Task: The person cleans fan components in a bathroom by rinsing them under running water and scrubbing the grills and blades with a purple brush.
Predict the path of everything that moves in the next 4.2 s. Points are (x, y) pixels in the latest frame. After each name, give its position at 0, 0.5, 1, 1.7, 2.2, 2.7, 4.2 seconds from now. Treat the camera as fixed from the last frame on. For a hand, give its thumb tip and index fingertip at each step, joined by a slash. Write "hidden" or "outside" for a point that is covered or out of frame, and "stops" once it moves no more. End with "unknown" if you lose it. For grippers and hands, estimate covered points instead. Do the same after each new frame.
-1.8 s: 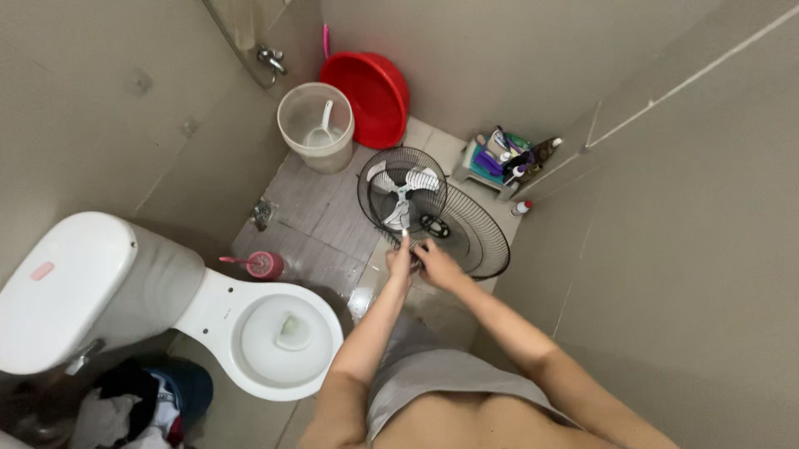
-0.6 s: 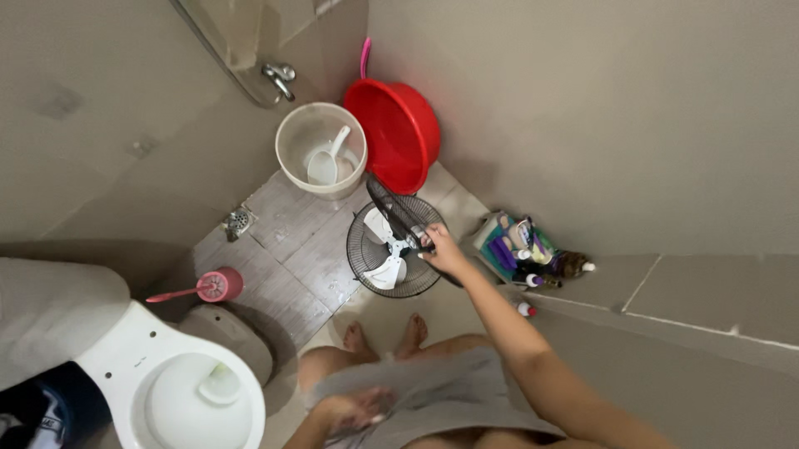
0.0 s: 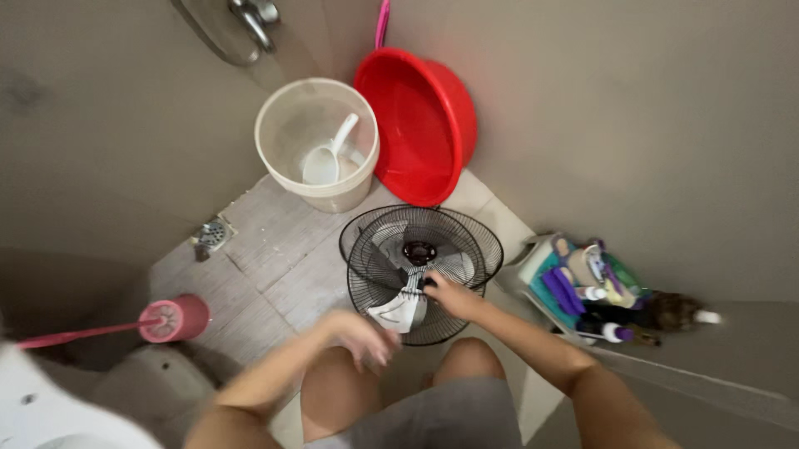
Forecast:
black wire front fan grill: (421, 251) (406, 232) (410, 238) (401, 253) (361, 232) (361, 225) (299, 264)
black wire rear fan grill: (416, 277) (416, 277) (416, 277) (401, 259) (360, 235) (361, 226) (302, 251)
silver three-blade fan propeller: (416, 274) (416, 274) (416, 274) (400, 258) (360, 237) (361, 227) (306, 248)
small black ring nut: (428, 283) (421, 264) (271, 265) stops
white plastic bucket: (317, 142) (298, 117) (307, 122) (209, 236) (196, 272) (176, 284) (176, 284)
red plastic basin: (416, 126) (416, 126) (416, 126) (416, 126) (416, 126) (390, 110) (357, 103)
left hand: (383, 358)/(399, 348) (348, 156)/(334, 131) (333, 153)/(334, 148) (258, 267)/(256, 257) (281, 301)/(271, 278) (383, 284)/(395, 258) (287, 258)/(279, 255)
right hand: (439, 300)/(429, 293) (435, 288)/(421, 281) (434, 251)/(442, 233) (451, 277)/(462, 262) (397, 272)/(410, 265) (448, 136)/(471, 120) (428, 158)/(432, 124)

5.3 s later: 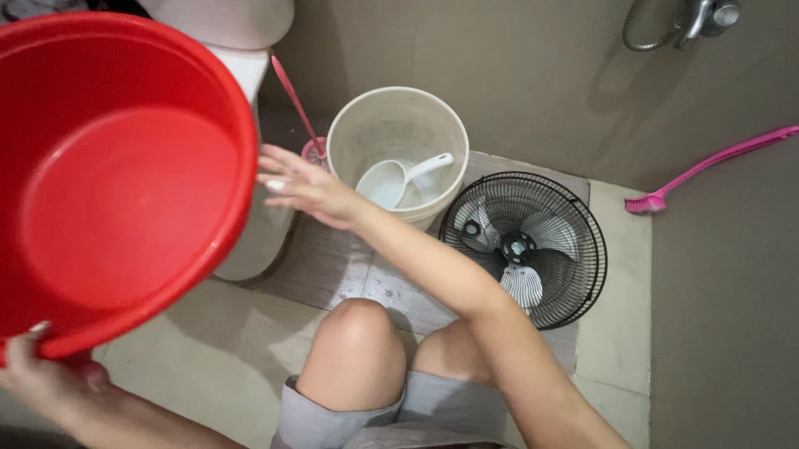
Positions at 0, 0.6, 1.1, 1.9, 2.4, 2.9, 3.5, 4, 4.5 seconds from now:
black wire front fan grill: (522, 249) (522, 249) (510, 255) (538, 272) (551, 258) (553, 242) (558, 237) stops
small black ring nut: (471, 228) (471, 228) (471, 228) (471, 228) (471, 228) (471, 228) hidden hidden (544, 175)
red plastic basin: (106, 187) (163, 184) (224, 167) hidden hidden hidden hidden hidden hidden
left hand: (42, 329)/(7, 308) (228, 241)/(229, 219) (463, 257)/(442, 255) (475, 244)/(462, 241) (476, 237)/(468, 232) (475, 215)/(467, 214) (579, 146)/(589, 150) (553, 173)/(553, 177) (521, 205)/(532, 188)
right hand: (275, 181)/(260, 145) (346, 184)/(347, 133) (622, 113)/(668, 79) unknown

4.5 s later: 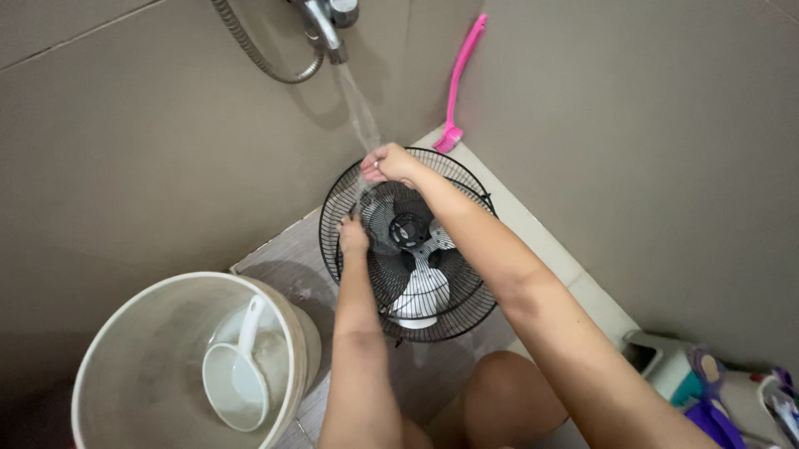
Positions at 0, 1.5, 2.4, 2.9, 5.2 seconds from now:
small black ring nut: (355, 215) (389, 154) (458, 213) (553, 291) (376, 197)
purple scrub brush: (714, 425) (714, 425) (714, 425) (714, 425) (408, 115)
left hand: (364, 226)/(358, 204) (372, 141)/(368, 133) (435, 198)/(438, 182) (538, 276)/(543, 268) (370, 185)/(372, 178)
right hand: (375, 167)/(362, 166) (394, 78)/(393, 24) (458, 207)/(462, 184) (675, 413)/(686, 403) (404, 115)/(411, 93)

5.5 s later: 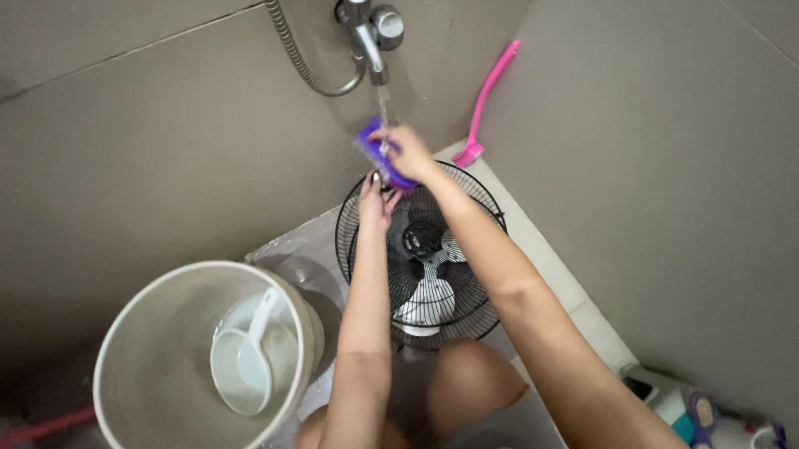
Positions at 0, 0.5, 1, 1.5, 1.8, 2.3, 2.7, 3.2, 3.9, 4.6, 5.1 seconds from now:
black wire front fan grill: (422, 241) (422, 241) (422, 241) (428, 241) (442, 232) (466, 218) (440, 223) (425, 240) stops
small black ring nut: (382, 183) (388, 161) (383, 169) (356, 257) (368, 229) (383, 244) (355, 228) (338, 221) (384, 213) (465, 208) (507, 237)
purple scrub brush: (386, 155) (405, 35) (404, 135) (404, 195) (397, 223) (437, 179) (389, 226) (417, 223) (404, 181) (487, 195) (540, 207)
left hand: (376, 177)/(375, 168) (378, 158)/(377, 146) (369, 169)/(373, 164) (358, 252)/(347, 257) (374, 230)/(363, 230) (400, 248)/(378, 252) (366, 239)/(353, 238) (342, 232)/(331, 230) (385, 209)/(383, 210) (415, 197)/(424, 198) (394, 215)/(378, 209)
right hand: (389, 145)/(375, 132) (384, 18)/(391, 21) unknown

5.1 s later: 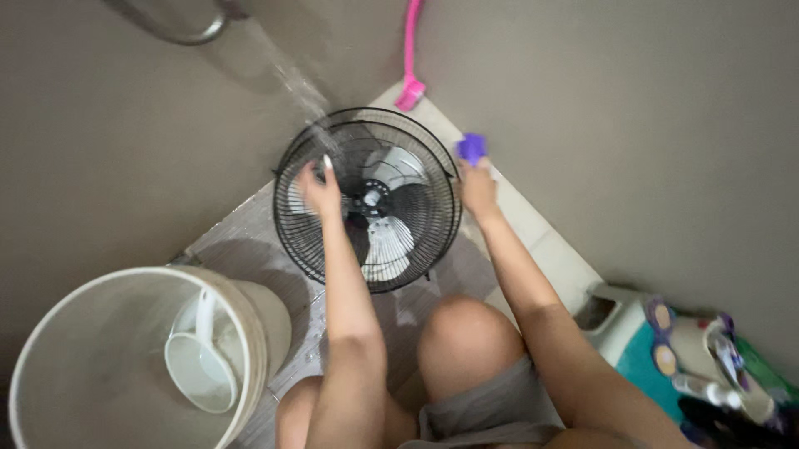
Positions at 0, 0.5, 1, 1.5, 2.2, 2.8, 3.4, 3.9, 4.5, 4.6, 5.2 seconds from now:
black wire front fan grill: (368, 196) (361, 197) (391, 189) (395, 187) (379, 181) (388, 184) (370, 192) (369, 186) (377, 175) (378, 169) (380, 161)
small black ring nut: (443, 190) (490, 218) stops
purple scrub brush: (472, 155) (346, 211) (371, 139) (362, 139) (364, 160) (354, 155) (358, 186) (377, 178) (379, 181) (342, 204) (329, 169)
left hand: (327, 174)/(308, 169) (296, 248)/(274, 237) (318, 229)/(298, 214) (323, 221)/(307, 205) (312, 218)/(298, 211) (315, 209)/(312, 214) (305, 243)/(305, 246) (302, 225)/(300, 226) (306, 180)/(301, 182) (308, 177)/(301, 177) (305, 159)/(307, 150)
right hand: (455, 185)/(462, 167) (354, 233)/(351, 222) (361, 161)/(363, 147) (356, 163)/(356, 147) (352, 182)/(358, 166) (348, 179)/(349, 159) (360, 212)/(358, 203) (378, 201)/(376, 191) (373, 205)/(371, 187) (354, 222)/(349, 204) (330, 187)/(327, 168)

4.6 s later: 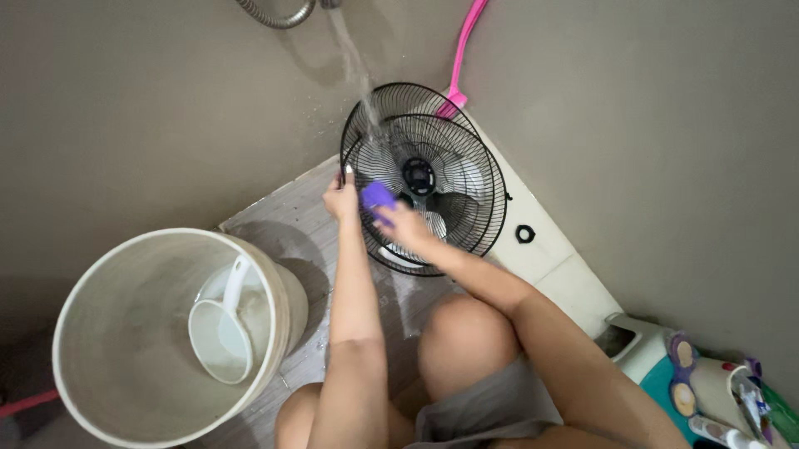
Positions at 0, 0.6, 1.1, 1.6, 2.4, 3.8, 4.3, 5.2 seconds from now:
purple scrub brush: (378, 202) (372, 166) (395, 144) (388, 176) (414, 180) (380, 172) (375, 172) (382, 133)
left hand: (348, 172)/(341, 173) (350, 155)/(351, 147) (348, 159)/(359, 157) (352, 159)/(348, 151) (358, 182)/(364, 172) (341, 176)/(349, 176) (338, 183)/(346, 182) (339, 168)/(364, 164)
right hand: (387, 221)/(385, 203) (370, 183)/(370, 165) (386, 162)/(385, 143) (388, 200)/(388, 180) (404, 195)/(409, 172) (378, 192)/(380, 172) (375, 193)/(378, 172) (378, 155)/(383, 133)

